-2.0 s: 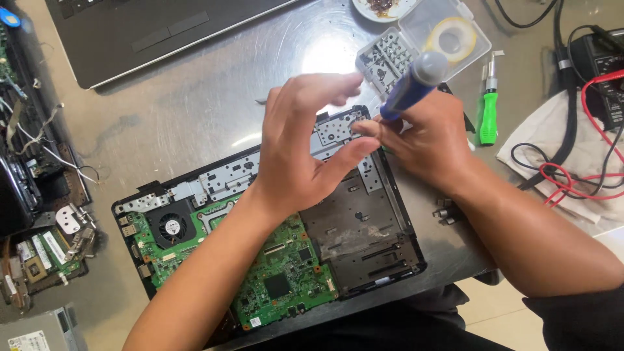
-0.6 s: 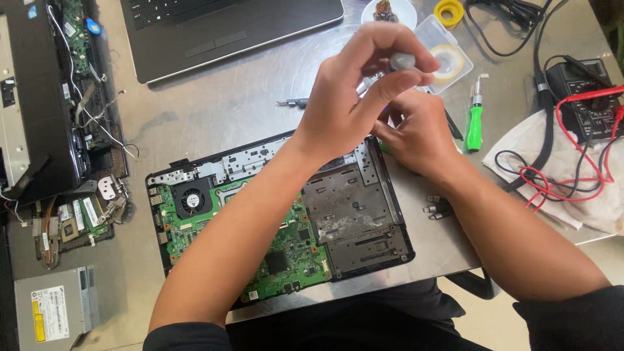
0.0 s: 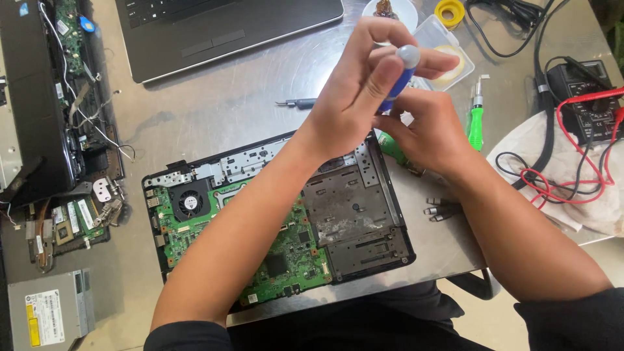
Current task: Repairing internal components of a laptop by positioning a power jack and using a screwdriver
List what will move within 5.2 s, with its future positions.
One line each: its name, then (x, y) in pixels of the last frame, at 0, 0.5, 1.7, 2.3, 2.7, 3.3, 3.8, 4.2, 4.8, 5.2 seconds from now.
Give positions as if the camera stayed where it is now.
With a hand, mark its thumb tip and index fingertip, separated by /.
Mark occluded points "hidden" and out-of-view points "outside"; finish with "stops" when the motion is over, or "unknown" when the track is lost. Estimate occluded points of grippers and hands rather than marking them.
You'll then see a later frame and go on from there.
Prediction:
blue and gray screwdriver: (396, 88) (399, 91) (468, 45) (460, 71) (467, 67) (452, 68) (554, 32) (590, 25) (556, 42) (543, 45)
left hand: (399, 66)/(407, 52) (406, 74)/(422, 56) (353, 121)/(356, 113) (360, 131)/(355, 117) (357, 121)/(354, 113) (351, 105)/(351, 102) (392, 102)/(397, 96) (406, 96)/(413, 91) (399, 96)/(405, 85) (399, 97)/(405, 90)
right hand: (375, 118)/(383, 118) (371, 121)/(382, 121) (419, 65)/(420, 65) (417, 67)/(415, 62) (420, 63)/(421, 59) (403, 79)/(408, 78) (508, 28)/(510, 30) (529, 24)/(528, 24) (496, 55)/(489, 57) (489, 58)/(485, 59)

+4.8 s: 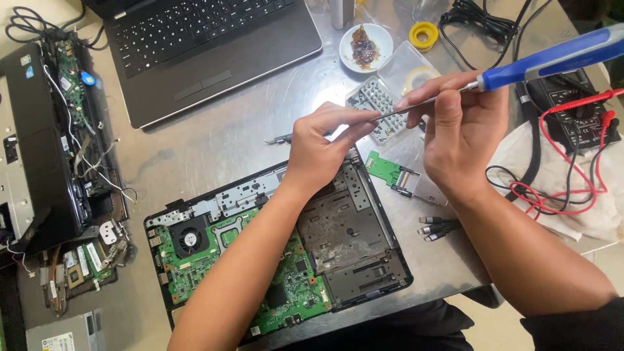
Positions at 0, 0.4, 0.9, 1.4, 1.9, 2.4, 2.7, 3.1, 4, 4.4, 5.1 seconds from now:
blue and gray screwdriver: (507, 76) (495, 79) (459, 97) (406, 107) (382, 123) (379, 102) (367, 106) (357, 101) (351, 93) (349, 90) (356, 125)
tiny screw: (375, 119) (374, 123) (358, 125) (355, 140) hidden hidden hidden hidden hidden hidden hidden
left hand: (374, 127)/(378, 117) (373, 129)/(378, 121) (355, 132)/(360, 129) (349, 167)/(339, 150) (336, 138)/(335, 125) (370, 111)/(342, 38) (389, 120)/(383, 92) (406, 109)/(386, 72) (413, 92)/(437, 71) (379, 68)/(373, 87) (378, 99)/(383, 93)
right hand: (452, 91)/(449, 91) (446, 94)/(446, 92) (399, 110)/(409, 106) (365, 126)/(371, 127) (352, 140)/(365, 133) (363, 132)/(356, 126) (356, 126)/(366, 131) (373, 134)/(383, 143) (371, 134)/(367, 135) (356, 137)/(358, 138) (353, 135)/(363, 118)

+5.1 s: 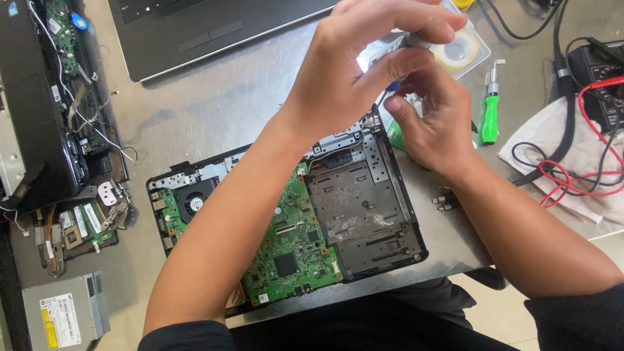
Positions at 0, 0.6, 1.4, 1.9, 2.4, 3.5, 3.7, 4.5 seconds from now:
blue and gray screwdriver: (395, 83) (409, 66) (390, 153) (390, 147) (392, 145) (388, 156) (387, 157) (380, 156)
left hand: (435, 48)/(443, 39) (324, 158)/(312, 144) (312, 156)/(301, 159) (315, 155)/(311, 147) (315, 158)/(315, 151) (311, 148)/(319, 148) (307, 146)/(319, 146) (323, 168)/(329, 163)
right hand: (385, 97)/(394, 79) (379, 83)/(413, 71) (369, 146)/(386, 139) (363, 143)/(370, 126) (362, 145)/(370, 129) (367, 148)/(366, 138) (363, 147)/(378, 143) (359, 133)/(385, 147)

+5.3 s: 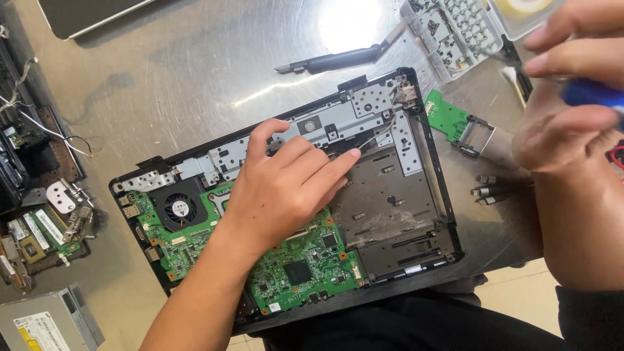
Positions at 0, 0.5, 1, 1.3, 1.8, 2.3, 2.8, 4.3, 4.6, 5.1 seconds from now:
blue and gray screwdriver: (585, 93) (534, 84) (533, 78) (529, 77) (543, 97) (538, 98) (530, 100) (425, 145) (423, 151) (418, 145)
left hand: (347, 163)/(352, 155) (329, 154)/(347, 146) (324, 156)/(349, 149) (326, 157)/(347, 150) (323, 156)/(342, 150) (326, 158)/(344, 153) (334, 160)/(348, 153) (337, 149)/(338, 144) (338, 146)/(337, 148) (336, 141)/(333, 146)
right hand: (596, 94)/(536, 65) (513, 104)/(495, 80) (514, 103)/(493, 75) (502, 104)/(487, 77) (528, 127)/(493, 102) (521, 129)/(490, 98) (503, 128)/(479, 104) (385, 124)/(400, 124) (391, 119)/(392, 125) (384, 117)/(407, 124)

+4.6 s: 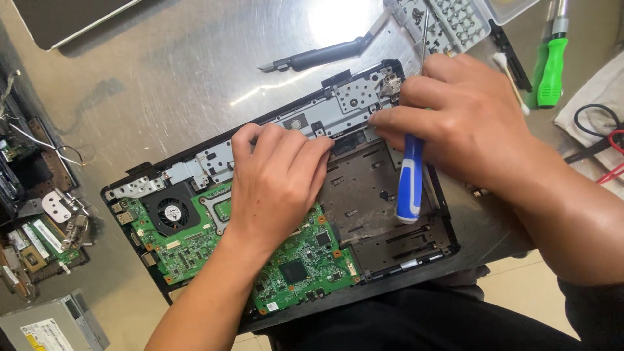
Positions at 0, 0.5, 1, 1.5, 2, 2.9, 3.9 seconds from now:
blue and gray screwdriver: (413, 143) (408, 138) (416, 124) (409, 132) (399, 140) (430, 124) (343, 179)
power jack with cable: (356, 131) (356, 132) (370, 139) (357, 130) (350, 130) (350, 129) (304, 161)
left hand: (326, 143)/(325, 145) (322, 138)/(320, 143) (340, 145)/(341, 157) (319, 137)/(322, 146) (319, 133)/(330, 142) (315, 175)/(299, 149) (297, 166)/(279, 170)
right hand: (380, 113)/(380, 118) (373, 111)/(396, 117) (381, 115)/(398, 104) (377, 117)/(388, 109) (375, 124)/(368, 125) (382, 115)/(391, 88) (312, 162)/(311, 156)

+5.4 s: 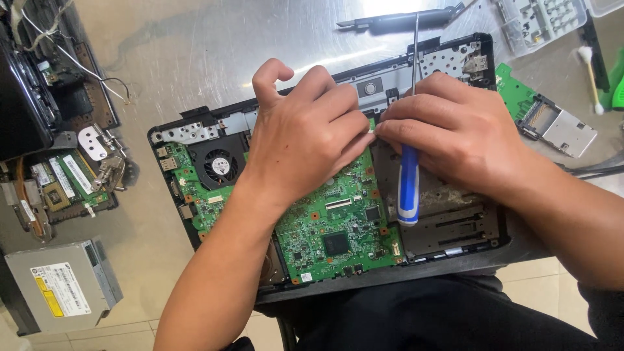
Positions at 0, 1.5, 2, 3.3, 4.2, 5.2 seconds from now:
blue and gray screwdriver: (410, 148) (411, 142) (410, 143) (521, 154) (530, 157) (520, 157)
power jack with cable: (376, 127) (376, 122) (374, 130) (418, 104) stops
left hand: (370, 122)/(344, 130) (363, 126)/(353, 117) (354, 132)/(361, 126) (359, 128)/(371, 126) (357, 127)/(366, 121) (371, 136)/(370, 134)
right hand: (392, 136)/(382, 124) (380, 134)/(386, 121) (380, 134)/(382, 120) (460, 141)/(485, 117) (465, 138)/(476, 136) (443, 133)/(445, 133)

